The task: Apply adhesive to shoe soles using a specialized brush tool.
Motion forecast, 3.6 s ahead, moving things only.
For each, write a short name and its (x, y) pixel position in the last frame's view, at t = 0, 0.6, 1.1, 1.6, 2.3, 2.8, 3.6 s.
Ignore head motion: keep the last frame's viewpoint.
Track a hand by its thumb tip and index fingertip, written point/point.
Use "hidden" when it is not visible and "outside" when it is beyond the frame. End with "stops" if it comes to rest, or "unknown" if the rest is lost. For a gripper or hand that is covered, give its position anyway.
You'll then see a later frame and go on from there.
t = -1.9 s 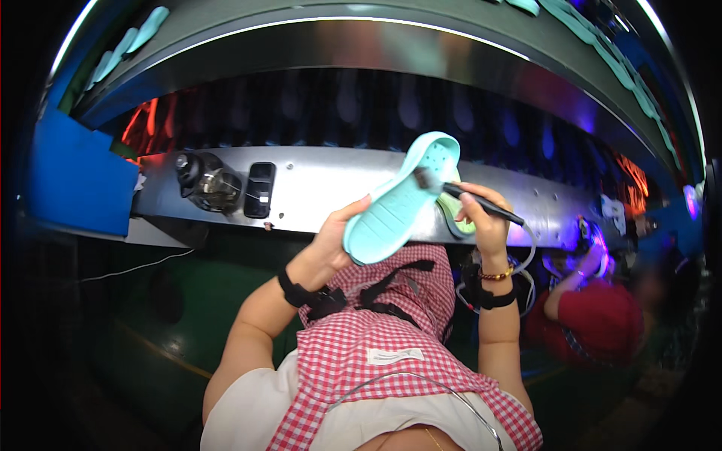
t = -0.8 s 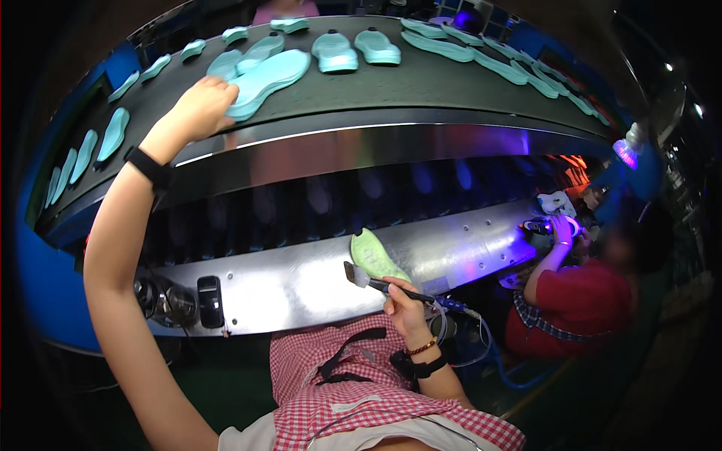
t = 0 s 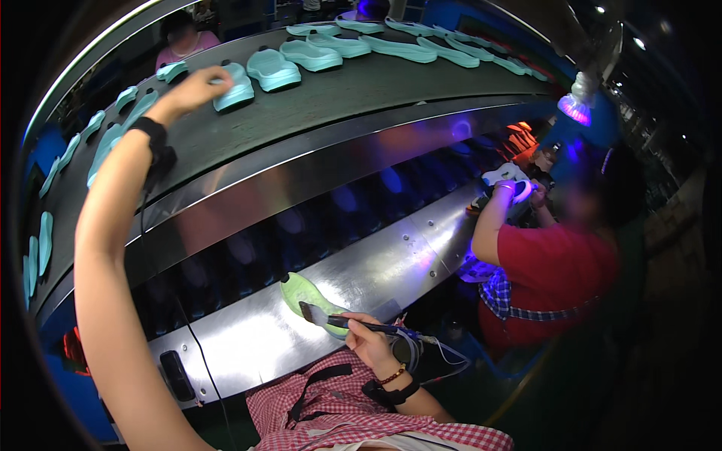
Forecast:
black-handled glue brush with tube: (350, 324) (358, 332) (354, 323) (299, 347) (267, 382) (270, 392) (291, 406)
turquoise shoe sole: (231, 87) (161, 116) (118, 236) (247, 353) (247, 356) (254, 369) (193, 377)
left hand: (216, 94)/(210, 79) (136, 155)/(135, 142) (93, 265)/(96, 245) (222, 364)/(257, 344) (212, 361)/(242, 340) (211, 367)/(240, 344) (161, 398)/(174, 348)
right hand: (353, 323)/(345, 316) (357, 333)/(349, 326) (351, 323)/(347, 310) (298, 348)/(291, 334) (261, 387)/(250, 376) (263, 399)/(252, 388) (289, 414)/(272, 407)

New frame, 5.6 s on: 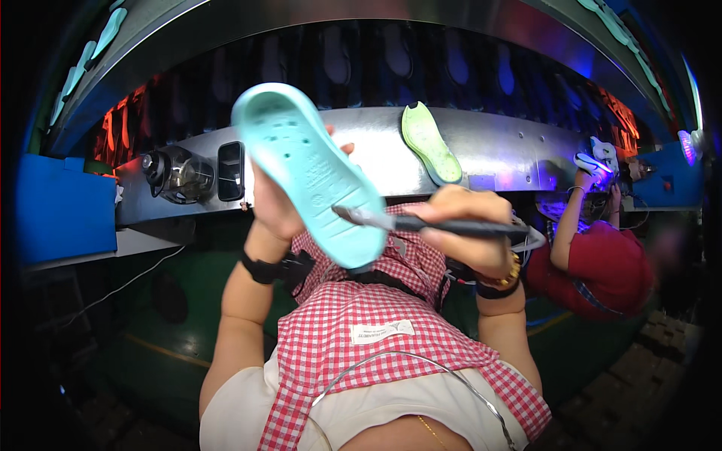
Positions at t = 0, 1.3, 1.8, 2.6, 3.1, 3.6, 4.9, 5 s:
black-handled glue brush with tube: (429, 224) (387, 215) (413, 187) (401, 201) (401, 192) (421, 216) (424, 141) (429, 134)
turquoise shoe sole: (309, 175) (286, 141) (284, 138) (325, 106) (328, 95) (385, 161) (348, 154) (350, 157)
left hand: (256, 147)/(316, 132) (226, 135)/(300, 104) (221, 127)/(303, 95) (267, 143)/(331, 114) (264, 126)/(323, 102) (339, 146)/(368, 151) (314, 159)/(345, 157) (318, 161)/(347, 160)
right hand: (421, 239)/(417, 218) (371, 231)/(360, 211) (387, 221)/(378, 204) (388, 211)/(379, 195) (391, 206)/(379, 187) (417, 238)/(401, 225) (413, 139)/(411, 127) (419, 131)/(418, 119)

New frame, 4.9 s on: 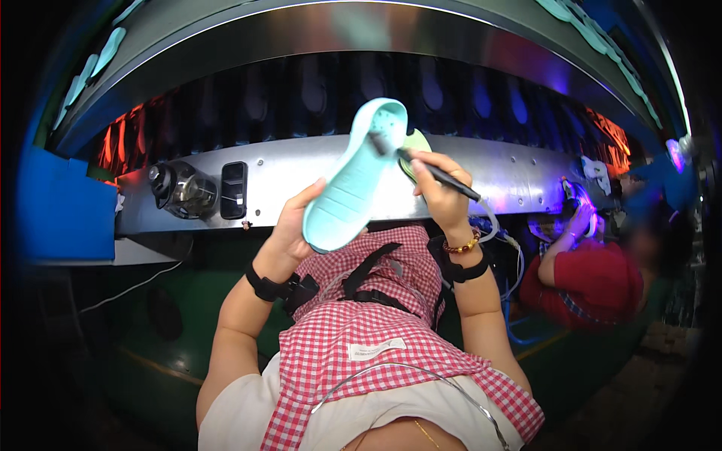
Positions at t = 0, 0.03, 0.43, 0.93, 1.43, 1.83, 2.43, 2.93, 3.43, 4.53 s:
black-handled glue brush with tube: (426, 168) (432, 161) (452, 192) (431, 199) (439, 204) (427, 186) (388, 235) (406, 220) (407, 247) (417, 246)
turquoise shoe sole: (357, 178) (358, 181) (289, 108) (148, 22) stops
turquoise shoe sole: hidden hidden hidden outside (266, 20) (331, 189) (333, 188) (347, 199) (304, 168) (387, 174)
left hand: (326, 180)/(354, 180) (328, 183)/(355, 184) (230, 135)/(275, 119) outside (207, 45)/(219, 31) (289, 177)/(343, 172) (287, 173)/(339, 164) (294, 173)/(353, 159) (231, 174)/(300, 125) (333, 175)/(364, 178)
right hand: (417, 165)/(415, 154) (422, 158)/(421, 147) (464, 205)/(458, 188) (431, 206)/(427, 188) (437, 207)/(437, 195) (426, 187)/(421, 175) (375, 241)/(366, 227) (387, 234)/(378, 217) (399, 263)/(389, 247) (409, 261)/(397, 249)

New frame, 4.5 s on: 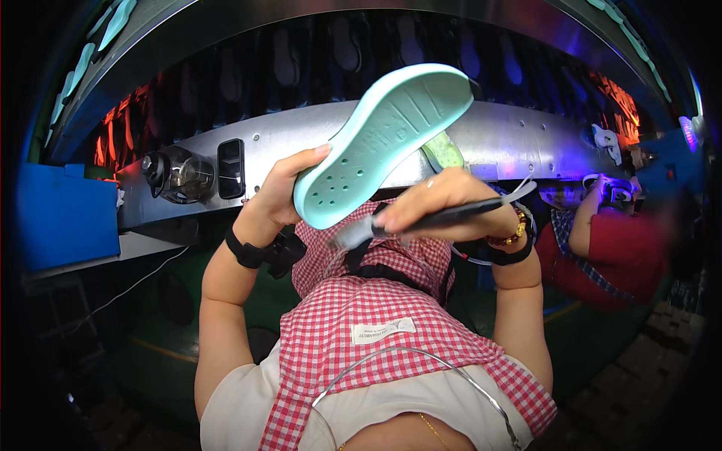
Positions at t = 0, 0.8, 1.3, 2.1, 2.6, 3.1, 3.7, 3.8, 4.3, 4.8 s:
black-handled glue brush with tube: (417, 221) (435, 205) (396, 164) (391, 197) (383, 178) (395, 168) (395, 216) (414, 227) (427, 210) (392, 188)
turquoise shoe sole: (381, 141) (347, 158) (334, 173) (285, 150) (301, 104) (315, 100) (376, 132) (369, 144) (355, 165) (360, 134)
left hand: (321, 146)/(358, 146) (257, 160)/(292, 158) (276, 148)/(341, 128) (219, 155)/(266, 114) (246, 144)/(308, 101) (249, 131)/(305, 100) (309, 120)/(350, 123) (318, 134)/(350, 136) (317, 149)/(341, 153) (306, 135)/(349, 136)
right hand: (410, 238)/(395, 225) (430, 219)/(423, 208) (380, 171)/(376, 155) (382, 215)/(370, 197) (390, 181)/(379, 168) (385, 178)/(377, 157) (395, 231)/(377, 219) (412, 236)/(391, 230) (432, 210)/(412, 208) (393, 193)/(377, 179)

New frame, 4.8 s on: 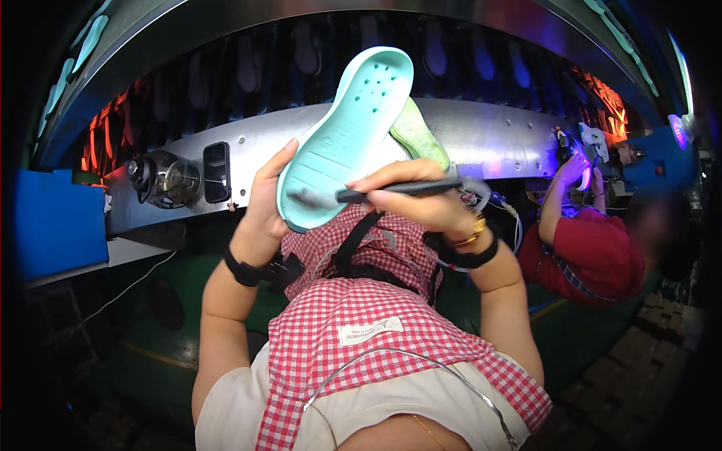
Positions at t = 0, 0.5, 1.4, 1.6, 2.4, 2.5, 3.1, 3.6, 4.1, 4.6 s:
black-handled glue brush with tube: (378, 193) (377, 205) (349, 165) (329, 205) (438, 135) (431, 134) (462, 146) (459, 165) (470, 179) (457, 175)
turquoise shoe sole: (345, 138) (347, 140) (327, 151) (317, 135) (195, 49) (136, 13) (115, 5) (115, 5) hidden hidden
left hand: (292, 140)/(334, 140) (295, 154)/(335, 150) (302, 156)/(327, 147) (280, 148)/(308, 141) (139, 91)/(192, 54) (98, 58)/(138, 23) outside outside outside outside
right hand: (379, 198)/(363, 183) (375, 213)/(367, 201) (344, 171)/(344, 144) (330, 216)/(321, 192) (487, 152)/(452, 128) (475, 143)/(445, 125) (460, 150)/(462, 138) (457, 170)/(458, 159) (467, 181)/(467, 170) (454, 177)/(452, 165)

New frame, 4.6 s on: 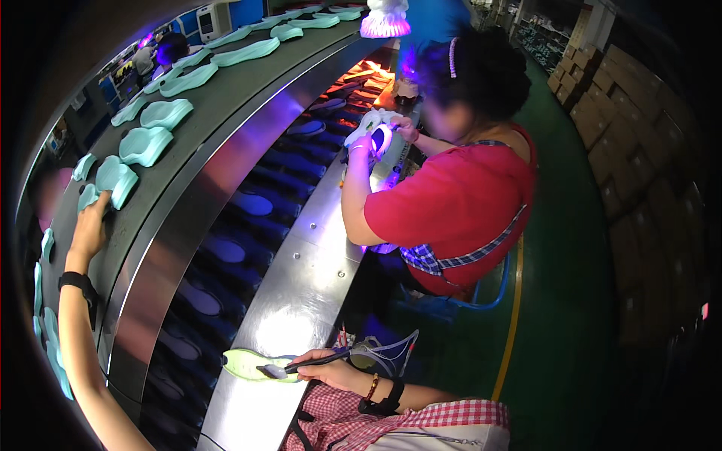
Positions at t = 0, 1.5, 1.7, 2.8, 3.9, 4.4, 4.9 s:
black-handled glue brush with tube: (305, 364) (301, 374) (295, 374) (230, 421) outside outside outside
turquoise shoe sole: (114, 180) (69, 319) (96, 397) (254, 438) outside outside (222, 439)
left hand: (97, 221)/(107, 193) (70, 357)/(68, 355) unknown
right hand: (303, 369)/(294, 363) (293, 383)/(285, 374) (289, 382)/(282, 370) (228, 431)/(222, 423) outside outside outside

